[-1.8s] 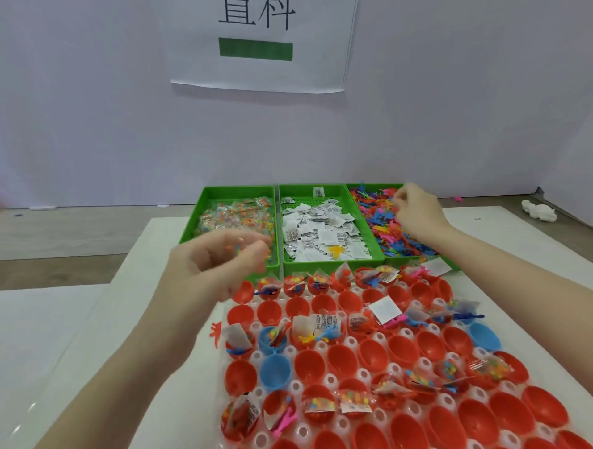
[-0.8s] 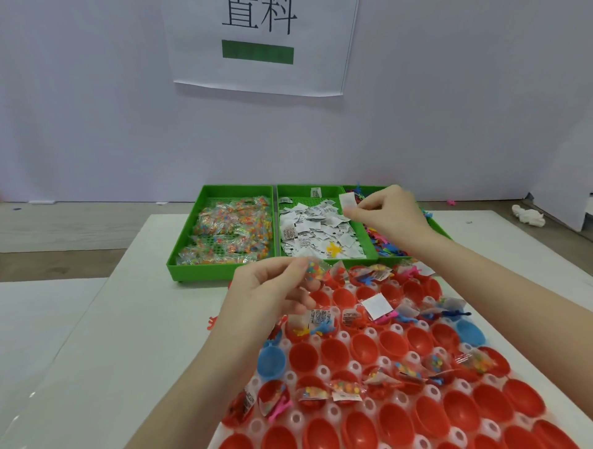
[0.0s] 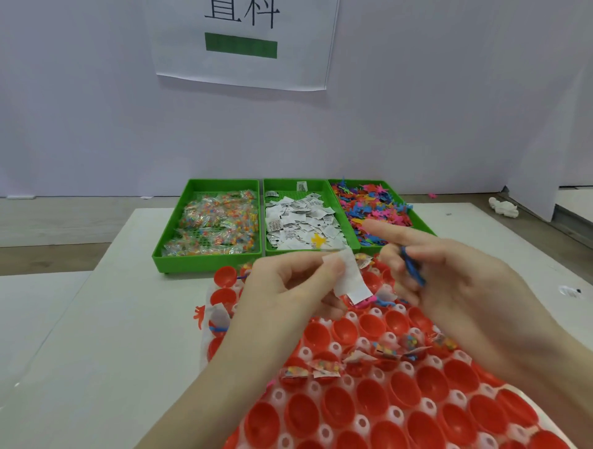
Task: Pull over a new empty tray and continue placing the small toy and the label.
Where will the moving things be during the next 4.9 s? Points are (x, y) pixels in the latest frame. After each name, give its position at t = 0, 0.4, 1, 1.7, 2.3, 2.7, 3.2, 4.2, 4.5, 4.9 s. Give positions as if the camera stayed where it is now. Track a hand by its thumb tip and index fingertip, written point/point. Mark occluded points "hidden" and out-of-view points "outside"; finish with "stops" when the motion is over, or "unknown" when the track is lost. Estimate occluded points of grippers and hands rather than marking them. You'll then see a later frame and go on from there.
white paper label: (350, 275) (374, 290) (423, 262) (469, 331) (468, 333) stops
small blue plastic toy: (412, 266) (398, 264) (436, 266) (480, 328) (471, 337) (465, 343) stops
clear candy packet: hidden hidden hidden hidden hidden hidden hidden (197, 220) (196, 217) (240, 278)
left hand: (344, 258)/(358, 275) (372, 274)/(385, 295) (419, 268)/(450, 256) (475, 345)/(461, 315) (480, 349)/(452, 322) (328, 199)/(316, 206) (219, 240)/(205, 236) (194, 210)/(192, 212) (188, 211)/(194, 208) (241, 282)/(226, 267)
right hand: (389, 248)/(350, 225) (414, 261)/(380, 190) (424, 269)/(414, 228) (469, 322)/(464, 314) (461, 344)/(458, 333) (474, 345)/(461, 317) (386, 219)/(391, 211) (337, 206)/(339, 215) (334, 232)/(345, 230) (331, 200)/(337, 208)

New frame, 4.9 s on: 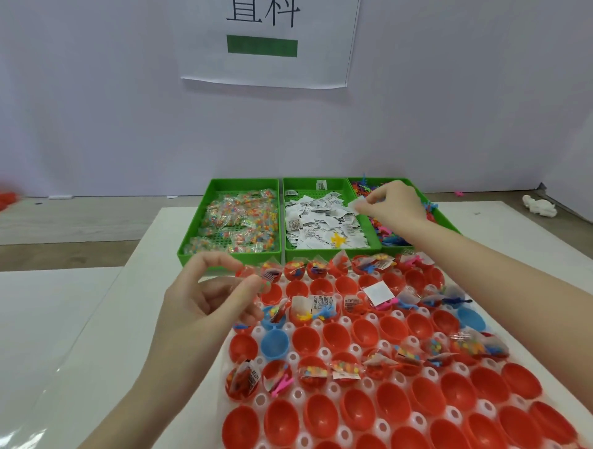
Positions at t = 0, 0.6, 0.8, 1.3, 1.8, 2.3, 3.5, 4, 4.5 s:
clear candy packet: (260, 278) (295, 349) (274, 369) (279, 440) outside hidden hidden hidden hidden
white paper label: (358, 205) (311, 316) (295, 332) (313, 380) (342, 413) (305, 417) hidden hidden outside
small blue plastic toy: hidden (379, 283) (372, 304) (368, 345) (376, 387) (307, 409) (250, 447) outside outside
left hand: (261, 282)/(247, 266) (317, 335)/(329, 312) (321, 374)/(322, 315) (333, 442)/(336, 377) outside/(391, 409) outside/(329, 425) unknown
right hand: (351, 199)/(358, 207) (310, 317)/(317, 335) (295, 334)/(293, 347) (360, 402)/(316, 319) (381, 428)/(357, 446) (312, 432)/(288, 390) outside unknown

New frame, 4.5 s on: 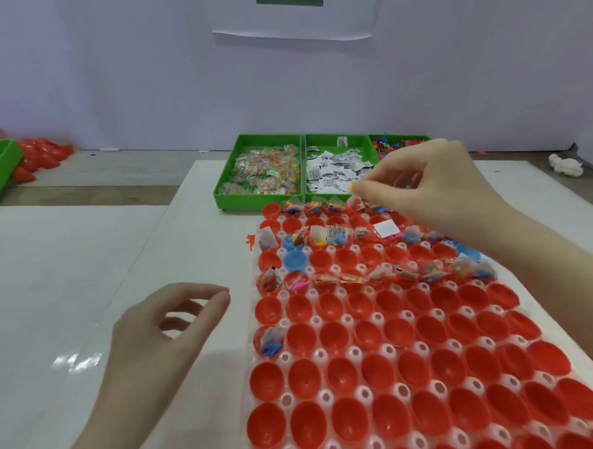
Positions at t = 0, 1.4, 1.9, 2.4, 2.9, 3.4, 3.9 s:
clear candy packet: hidden (241, 171) (252, 162) (254, 168) (257, 185) (306, 219) (295, 256)
white paper label: hidden hidden hidden hidden (374, 184) (322, 203) (319, 255)
left hand: (240, 299)/(236, 293) (229, 165)/(239, 159) (248, 154)/(250, 140) (249, 164)/(256, 152) (254, 171)/(249, 156) (300, 195)/(318, 187) (322, 255)/(297, 240)
right hand: (342, 190)/(352, 202) (402, 162)/(382, 168) (368, 193)/(374, 187) (370, 191)/(375, 185) (367, 182)/(375, 179) (321, 195)/(323, 207) (370, 238)/(337, 201)

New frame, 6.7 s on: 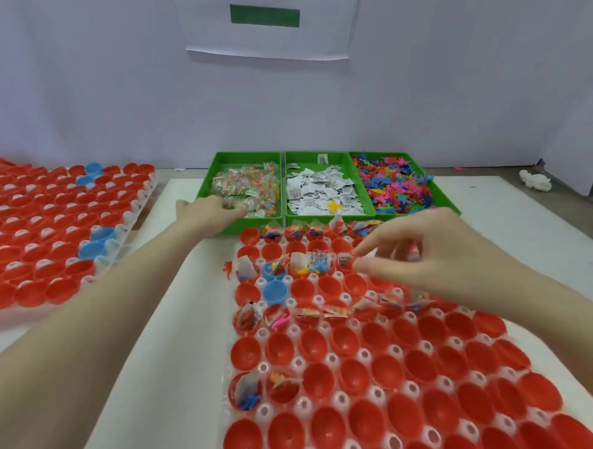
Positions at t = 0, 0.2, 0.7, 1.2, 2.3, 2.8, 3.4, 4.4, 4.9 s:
clear candy packet: hidden hidden (219, 187) (193, 245) hidden (213, 241) (217, 228) (283, 287) hidden
white paper label: hidden hidden hidden hidden hidden hidden (346, 171) (298, 306) (324, 343)
small blue plastic toy: hidden hidden hidden hidden hidden hidden hidden (337, 270) (331, 321)
left hand: (246, 206)/(226, 206) (235, 204)/(230, 202) (214, 175)/(220, 176) (192, 238)/(202, 223) (215, 232)/(218, 222) (210, 238)/(220, 226) (215, 222)/(190, 219) (293, 304)/(290, 285) (328, 331)/(343, 301)
right hand: (348, 269)/(353, 274) (398, 199)/(397, 197) (389, 208)/(401, 198) (387, 208)/(399, 203) (339, 212)/(352, 209) (338, 202)/(346, 197) (339, 170)/(353, 186) (321, 267)/(294, 255) (333, 331)/(319, 294)

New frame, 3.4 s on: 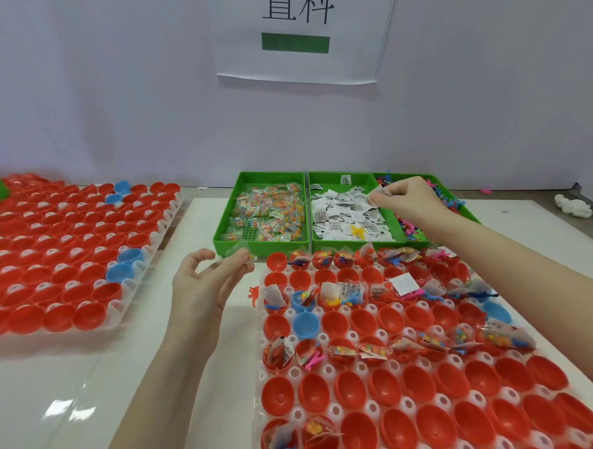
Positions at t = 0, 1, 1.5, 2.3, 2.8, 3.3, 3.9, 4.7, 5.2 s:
clear candy packet: (243, 253) (318, 327) hidden hidden hidden (364, 421) stops
white paper label: (375, 195) (343, 352) (383, 404) (366, 425) (361, 434) (356, 443) stops
small blue plastic toy: hidden (387, 313) (384, 366) (367, 414) hidden hidden hidden hidden hidden
clear candy packet: hidden hidden hidden hidden hidden hidden (245, 221) (254, 203) (256, 204)
left hand: (245, 249)/(219, 245) (338, 352)/(335, 330) (389, 395)/(406, 361) (293, 352)/(302, 354) (236, 233)/(239, 223) (262, 229)/(260, 232) (237, 212)/(239, 202) (241, 191)/(249, 192) (243, 193)/(251, 193)
right hand: (368, 195)/(382, 211) (373, 314)/(342, 299) (398, 399)/(377, 351) (362, 432)/(349, 431) unknown

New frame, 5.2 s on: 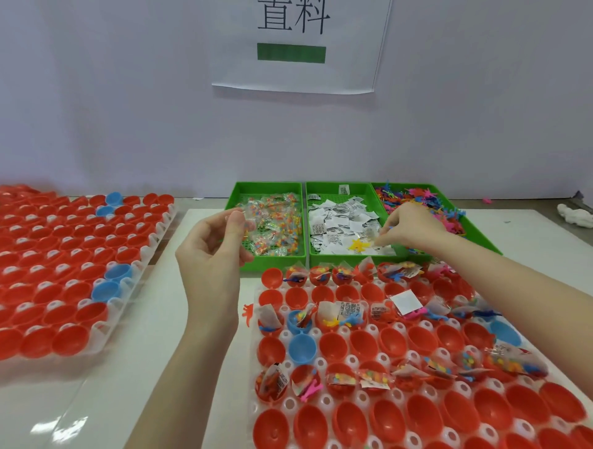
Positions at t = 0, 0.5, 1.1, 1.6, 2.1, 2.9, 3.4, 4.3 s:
clear candy packet: (248, 220) (340, 259) hidden hidden (408, 375) (297, 277) (299, 282) (319, 300)
white paper label: (378, 238) (358, 248) (375, 311) (406, 350) (388, 362) (361, 379) (356, 378) (360, 367)
blue plastic dinosaur toy: hidden hidden (451, 319) (448, 347) (418, 397) (297, 272) (304, 277) (337, 299)
left hand: (235, 208)/(243, 208) (350, 251)/(352, 248) (387, 309)/(407, 341) (429, 351)/(430, 412) (417, 385)/(446, 389) (301, 270)/(325, 269) (309, 276)/(332, 274) (340, 300)/(347, 289)
right hand: (375, 239)/(380, 240) (354, 286)/(364, 274) (399, 328)/(381, 311) (475, 359)/(438, 331) (421, 410)/(415, 374) (359, 339)/(356, 339) (339, 381)/(338, 378) (357, 352)/(355, 355)

